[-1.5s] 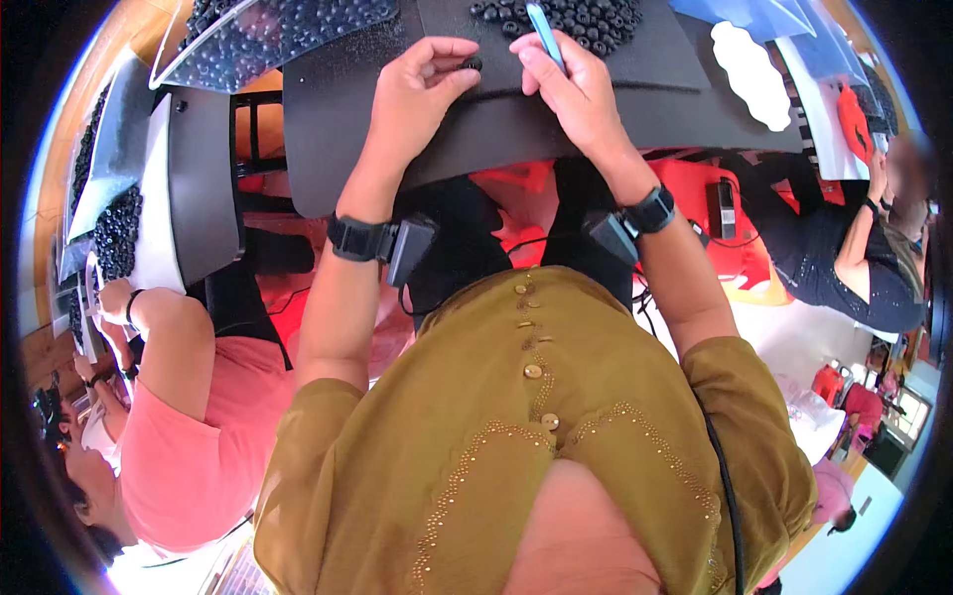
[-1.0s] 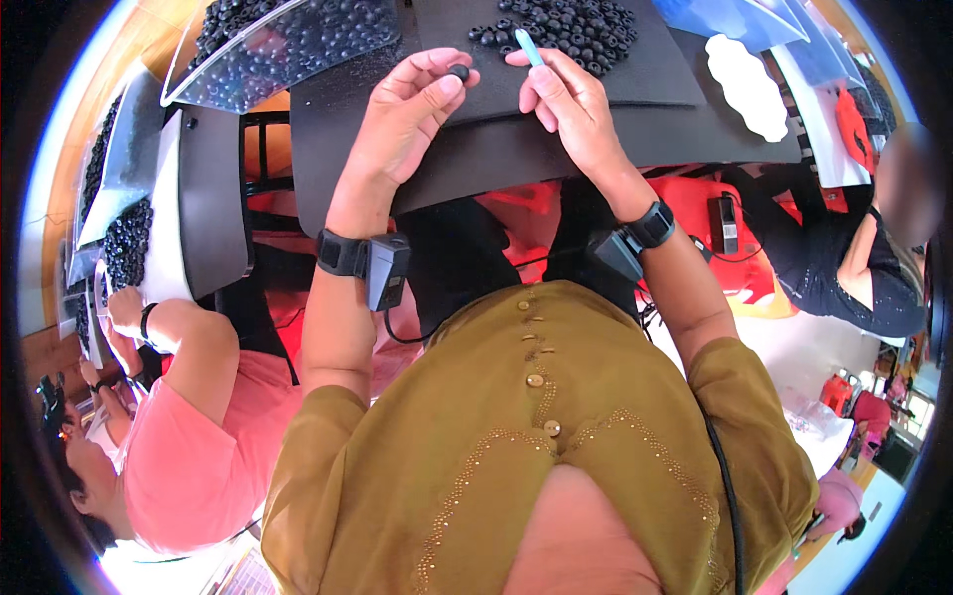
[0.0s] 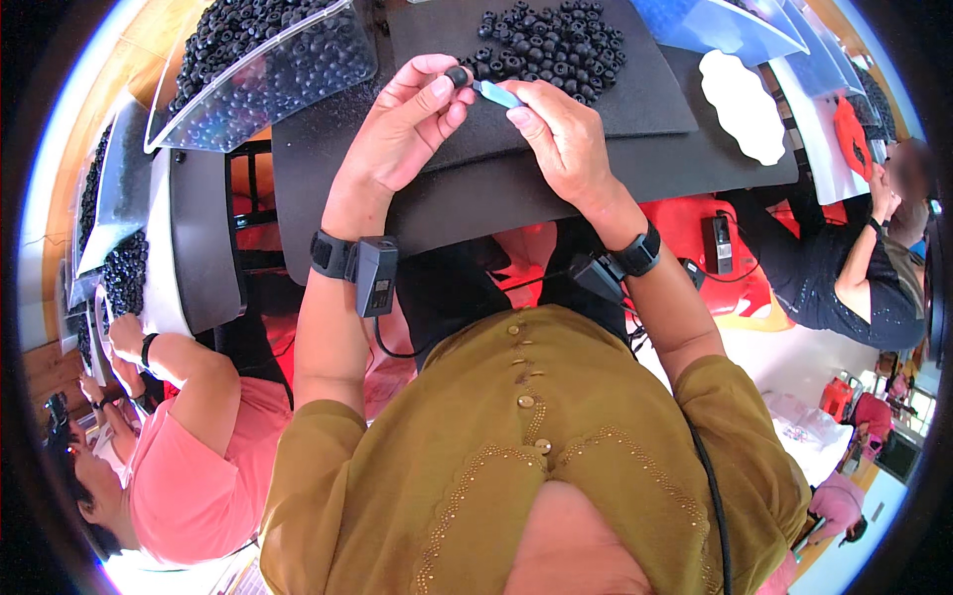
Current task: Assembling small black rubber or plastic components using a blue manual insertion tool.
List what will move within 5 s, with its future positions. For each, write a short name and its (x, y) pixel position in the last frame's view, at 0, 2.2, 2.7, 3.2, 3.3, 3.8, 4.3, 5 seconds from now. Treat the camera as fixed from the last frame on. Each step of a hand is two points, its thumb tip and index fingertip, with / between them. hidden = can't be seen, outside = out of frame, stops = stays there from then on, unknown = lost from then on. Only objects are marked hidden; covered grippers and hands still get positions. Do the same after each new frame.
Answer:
blue hand tool: (502, 97) (503, 113) (485, 129) (500, 94) (501, 95) (506, 101) (499, 91) (484, 108)
small black rubber ring: (456, 77) (446, 101) (455, 105) (467, 110) (466, 112) (449, 101) (441, 97) (440, 96)
left hand: (437, 83)/(450, 62) (425, 103)/(437, 91) (433, 115)/(441, 99) (439, 105)/(452, 98) (443, 106)/(457, 100) (425, 98)/(448, 90) (417, 96)/(440, 79) (418, 102)/(431, 78)
right hand: (507, 112)/(504, 92) (484, 122)/(489, 83) (477, 123)/(468, 96) (468, 127)/(473, 95) (468, 130)/(475, 101) (475, 114)/(481, 93) (500, 110)/(495, 95) (490, 123)/(492, 110)

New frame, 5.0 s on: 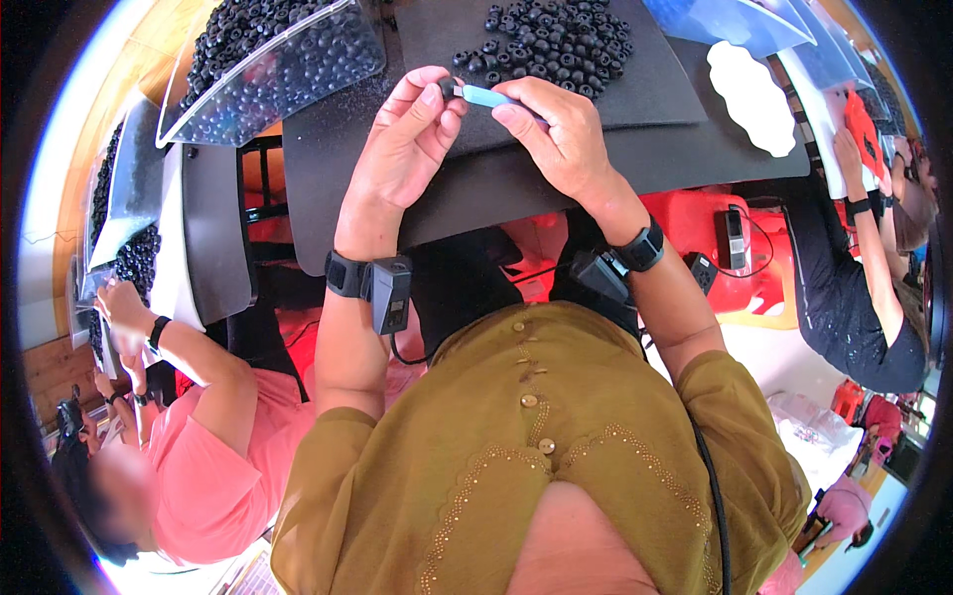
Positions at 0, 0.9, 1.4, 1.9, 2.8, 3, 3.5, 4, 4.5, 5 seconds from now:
blue hand tool: (490, 98) (488, 102) (486, 103) (517, 68) (504, 96) (495, 108) (496, 108) (535, 73) (554, 66) (554, 70)
left hand: (425, 94)/(438, 71) (430, 93)/(440, 79) (430, 94)/(441, 84) (436, 105)/(444, 95) (436, 99)/(449, 91) (433, 95)/(444, 86) (437, 97)/(449, 87) (412, 86)/(416, 73) (439, 28)/(443, 5) (493, 76)/(500, 69)
right hand: (496, 113)/(498, 100) (495, 115)/(500, 103) (497, 114)/(503, 104) (521, 86)/(523, 81) (506, 110)/(509, 100) (502, 120)/(504, 109) (506, 116)/(509, 104) (538, 90)/(539, 81) (560, 81)/(554, 79) (559, 82)/(553, 80)

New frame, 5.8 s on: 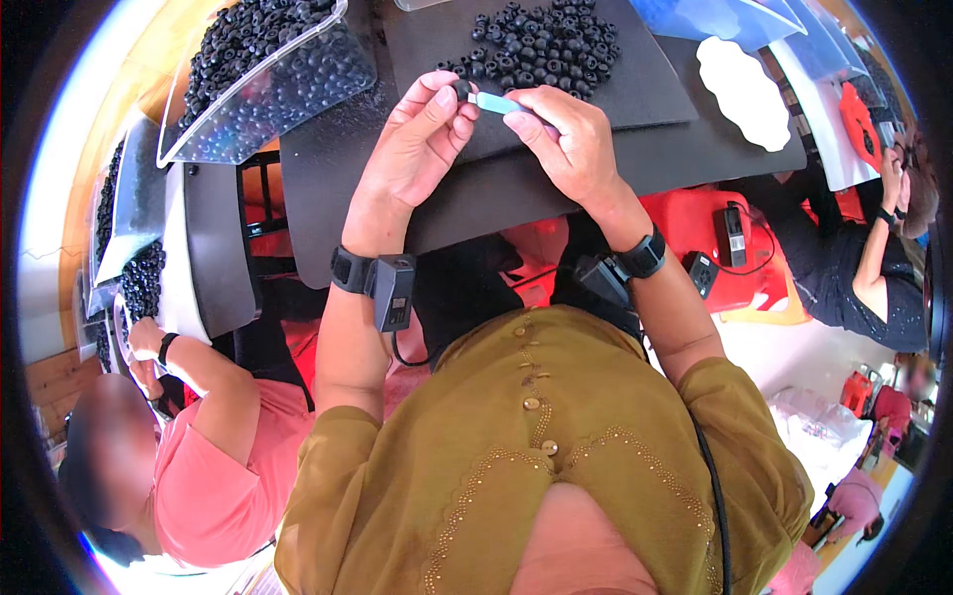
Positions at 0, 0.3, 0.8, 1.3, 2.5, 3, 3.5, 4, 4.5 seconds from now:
blue hand tool: (502, 106) (500, 106) (501, 103) (512, 99) (508, 123) (536, 100) (518, 105) (507, 109) (506, 111)
small black rubber ring: (460, 91) (462, 92) (464, 94) (465, 91) (487, 103) (344, 12) (470, 90) (469, 96) (467, 99)
left hand: (439, 94)/(451, 78) (441, 96)/(454, 85) (454, 103)/(462, 98) (445, 98)/(457, 82) (466, 100)/(472, 87) (331, 29)/(338, 12) (446, 97)/(459, 76) (445, 104)/(457, 81) (446, 106)/(457, 84)
right hand: (509, 116)/(514, 102) (506, 119)/(512, 106) (512, 108)/(518, 101) (521, 111)/(521, 100) (507, 137)/(497, 93) (521, 112)/(520, 79) (521, 112)/(525, 105) (512, 120)/(520, 114) (512, 120)/(519, 114)

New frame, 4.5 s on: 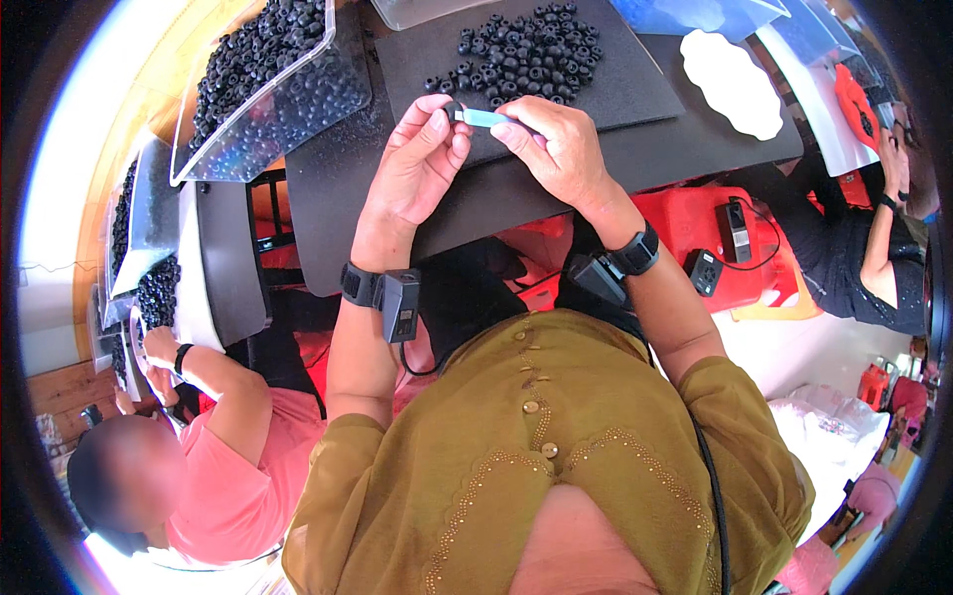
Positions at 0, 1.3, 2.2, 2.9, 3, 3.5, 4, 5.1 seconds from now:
blue hand tool: (490, 120) (517, 86) (494, 117) (487, 121) (487, 120) (490, 118) (500, 109) (491, 119)
small black rubber ring: (432, 85) (435, 85) (445, 107) (450, 109) (451, 108) (452, 111) (447, 112) (441, 113)
left hand: (433, 119)/(443, 98) (435, 92)/(440, 72) (428, 113)/(437, 92) (433, 116)/(443, 95) (433, 115)/(443, 97) (445, 125)/(455, 113) (428, 119)/(442, 101) (418, 112)/(426, 100)
right hand: (495, 128)/(504, 122) (523, 99)/(523, 97) (499, 127)/(501, 110) (493, 132)/(494, 117) (494, 130)/(495, 116) (501, 120)/(503, 111) (506, 120)/(497, 92) (500, 135)/(484, 104)

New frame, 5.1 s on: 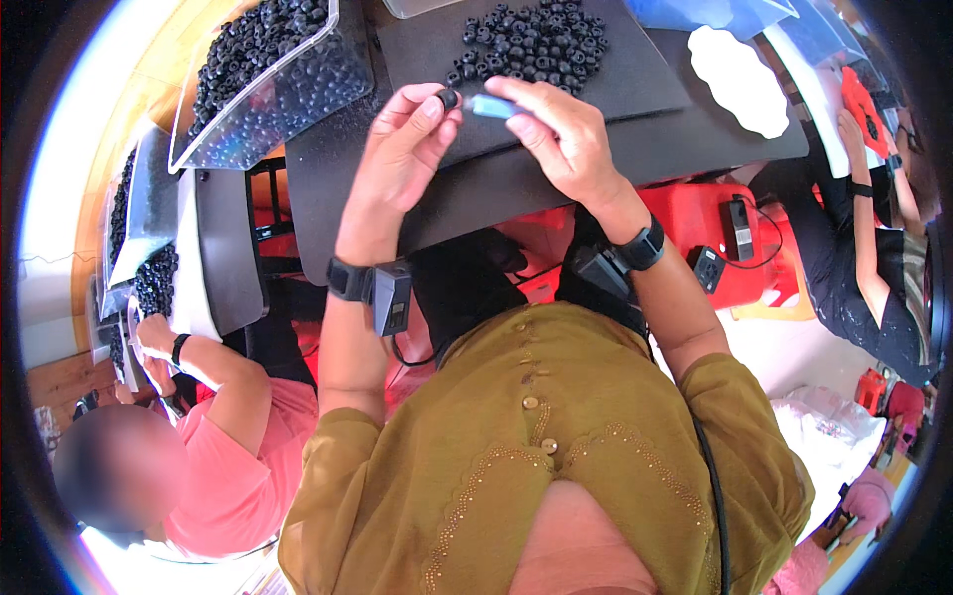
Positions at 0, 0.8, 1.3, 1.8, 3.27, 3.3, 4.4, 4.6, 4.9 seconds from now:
blue hand tool: (497, 107) (527, 73) (515, 85) (508, 89) (490, 103) (490, 104) (526, 63) (516, 83) (526, 96)
small black rubber ring: (453, 79) (447, 78) (453, 87) (439, 85) (455, 91) (455, 93) (488, 127) (450, 97) (462, 102)
left hand: (423, 98)/(431, 86) (454, 84)/(457, 62) (439, 92)/(452, 72) (414, 87)/(436, 73) (436, 95)/(450, 82) (435, 95)/(449, 81) (477, 136)/(486, 123) (429, 101)/(438, 87) (443, 107)/(446, 91)
right hand: (506, 124)/(491, 91) (536, 88)/(534, 53) (524, 96)/(516, 75) (518, 103)/(515, 86) (504, 116)/(497, 96) (503, 116)/(497, 97) (532, 80)/(531, 72) (523, 99)/(520, 85) (505, 117)/(504, 85)

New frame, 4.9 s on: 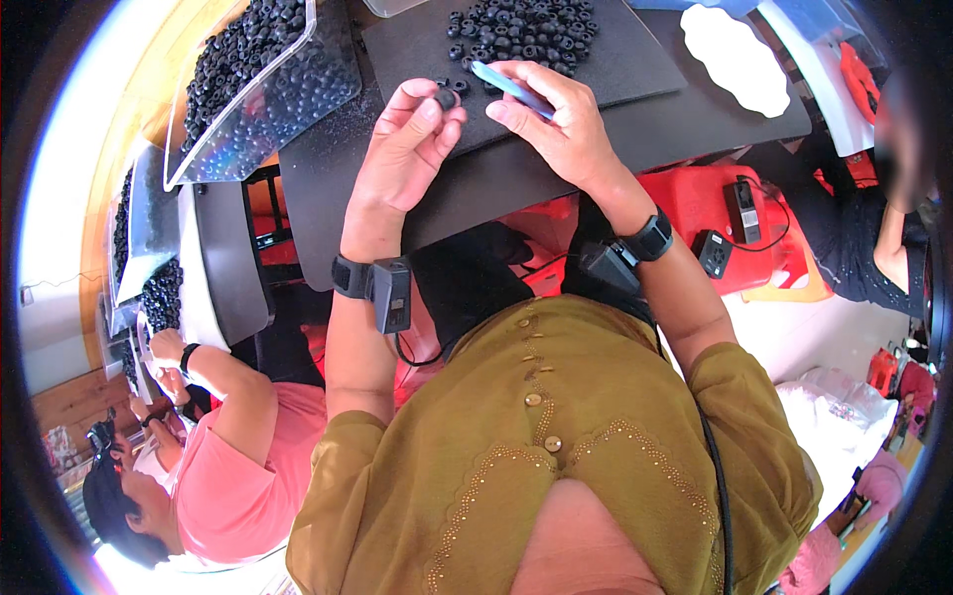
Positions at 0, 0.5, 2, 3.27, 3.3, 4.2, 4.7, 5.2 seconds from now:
blue hand tool: (509, 88) (506, 96) (484, 107) (507, 98) (510, 104) (500, 118) (486, 113) (489, 109)
small black rubber ring: (444, 100) (480, 123) (446, 103) (449, 101) (450, 101) (444, 96) (449, 102) (451, 106)
left hand: (426, 106)/(428, 90) (467, 125)/(466, 115) (424, 107)/(438, 90) (436, 106)/(446, 94) (435, 106)/(444, 94) stops
right hand: (489, 111)/(486, 78) (485, 125)/(481, 112) (494, 121)/(489, 104) (508, 104)/(503, 79) (502, 114)/(495, 79) (495, 135)/(489, 99) (494, 126)/(496, 108) (496, 123)/(498, 106)

